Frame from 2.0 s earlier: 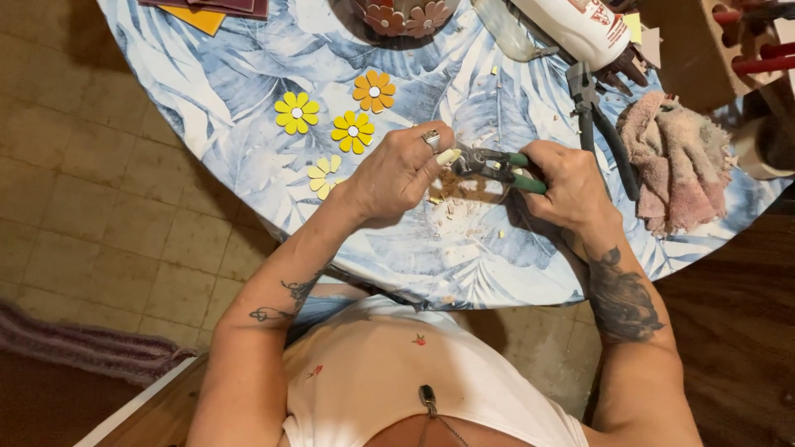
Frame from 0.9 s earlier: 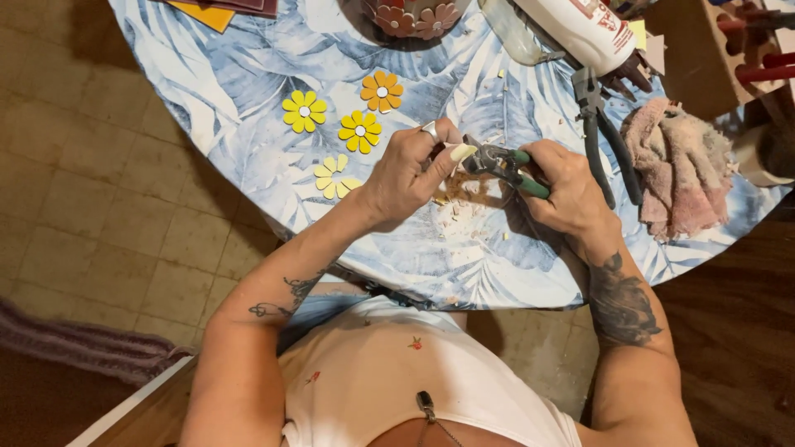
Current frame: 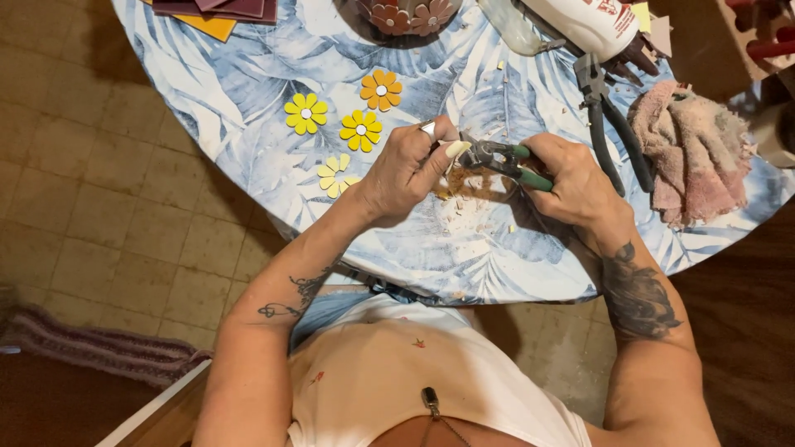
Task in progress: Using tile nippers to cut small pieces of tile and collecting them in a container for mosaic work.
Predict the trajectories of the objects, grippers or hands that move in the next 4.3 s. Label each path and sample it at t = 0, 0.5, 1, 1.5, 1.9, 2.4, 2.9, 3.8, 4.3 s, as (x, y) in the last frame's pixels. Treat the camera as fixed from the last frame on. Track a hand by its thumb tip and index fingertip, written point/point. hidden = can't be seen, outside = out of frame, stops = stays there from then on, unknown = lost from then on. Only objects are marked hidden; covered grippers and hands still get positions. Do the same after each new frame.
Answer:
right hand: (521, 173)/(523, 161) (524, 175)/(519, 147) (525, 176)/(518, 144) (525, 173)/(519, 152) (525, 172)/(520, 148) (525, 170)/(519, 150) (529, 178)/(521, 149) (531, 182)/(521, 148) (528, 176)/(522, 159)

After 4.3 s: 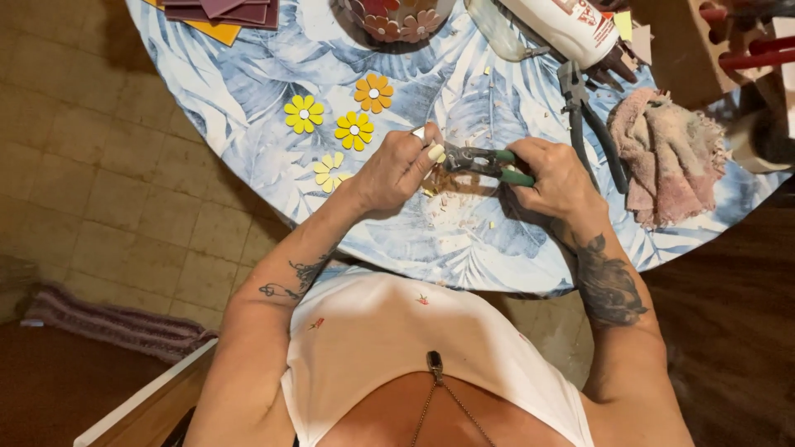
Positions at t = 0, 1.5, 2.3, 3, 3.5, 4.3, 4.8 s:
left hand: (437, 143)/(435, 162) (434, 144)/(440, 156) (427, 144)/(436, 162) (429, 149)/(421, 171) (431, 152)/(426, 170) (434, 140)/(438, 158) (432, 144)/(437, 160)

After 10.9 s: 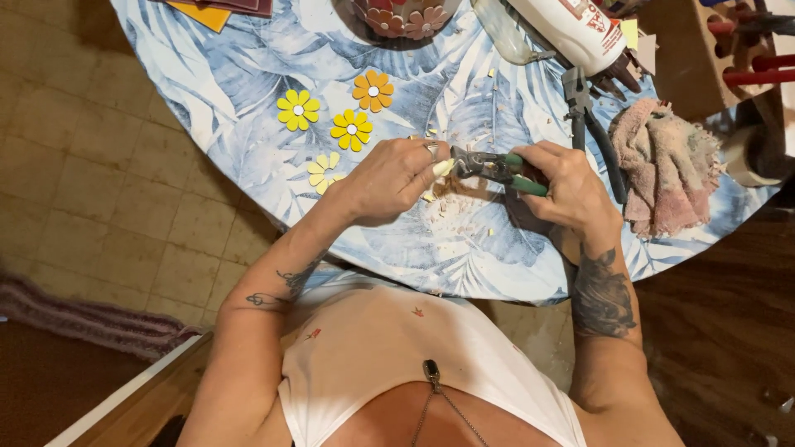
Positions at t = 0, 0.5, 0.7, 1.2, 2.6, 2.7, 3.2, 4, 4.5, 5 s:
green-handled tile nippers: (499, 169) (502, 179) (505, 183) (513, 186) (506, 194) (506, 193) (507, 196) (519, 185) (502, 198) (503, 197)
pale yellow petal tile: (448, 164) (451, 175) (458, 175) (472, 167) (458, 181) (459, 181) (461, 181) (458, 175) stops
left hand: (435, 153)/(445, 176) (445, 179)/(417, 183) (444, 177)/(421, 181) (461, 155)/(448, 162) (447, 174)/(451, 192) (448, 176)/(452, 191) (448, 176)/(451, 192) (448, 170)/(443, 190) (450, 168)/(446, 186) (448, 172)/(451, 190)
right hand: (522, 187)/(511, 157) (527, 196)/(513, 167) (530, 198)/(518, 169) (534, 201)/(527, 183) (529, 202)/(526, 191) (531, 200)/(528, 193) (527, 212)/(522, 184) (542, 220)/(536, 182) (516, 221)/(519, 184) (520, 210)/(515, 194)

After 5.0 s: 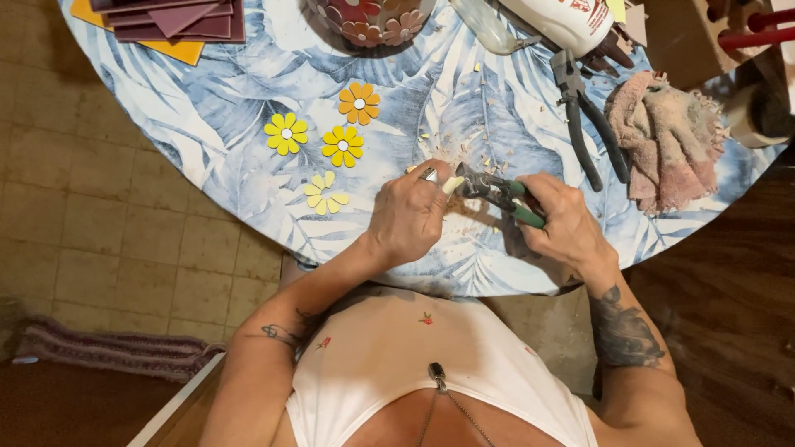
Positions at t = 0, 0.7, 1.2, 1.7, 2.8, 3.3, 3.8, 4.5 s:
pale yellow petal tile: (457, 181) (459, 184) (462, 184) (458, 186) (455, 186) (454, 188) (448, 201) (440, 201)
left hand: (443, 184)/(448, 200) (445, 186)/(446, 203) (447, 186)/(448, 203) (444, 188)/(447, 202) (440, 188)/(444, 200) (439, 188)/(442, 204) (441, 186)/(441, 212) (436, 190)/(426, 214)

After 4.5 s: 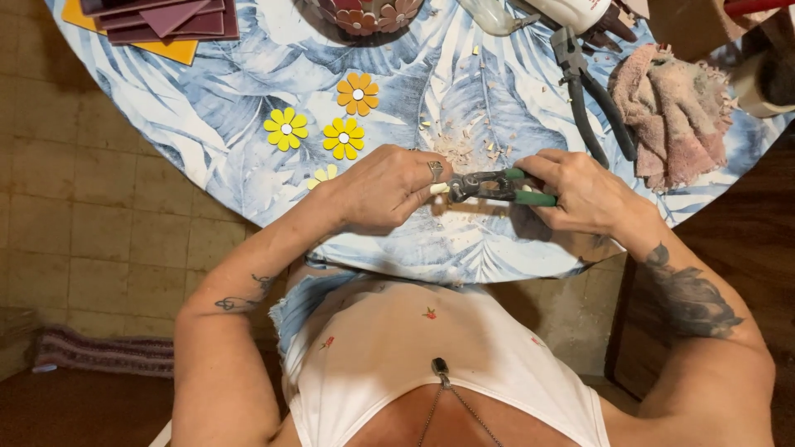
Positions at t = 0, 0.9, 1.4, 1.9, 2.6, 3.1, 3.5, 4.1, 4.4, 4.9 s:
green-handled tile nippers: (502, 187) (516, 170) (595, 122) (599, 128) stops
pale yellow petal tile: (446, 189) (453, 177) (440, 188) (409, 208) (350, 166) (340, 167) (326, 171) stops
left hand: (441, 177)/(432, 203) (442, 162)/(444, 181) (431, 206)/(448, 201) (392, 244)/(404, 211) (256, 198)/(274, 184) (248, 176)/(268, 164) (254, 176)/(274, 167) (278, 185)/(290, 152) (302, 191)/(304, 158) (305, 192)/(306, 163)
right hand: (525, 192)/(517, 174) (539, 194)/(536, 161) (566, 145)/(630, 121) (415, 229)/(427, 200) (366, 176)/(363, 159) (348, 171)/(351, 163) (333, 173)/(336, 167) (331, 180)/(333, 168) (335, 178)/(328, 161) (338, 179)/(329, 162)

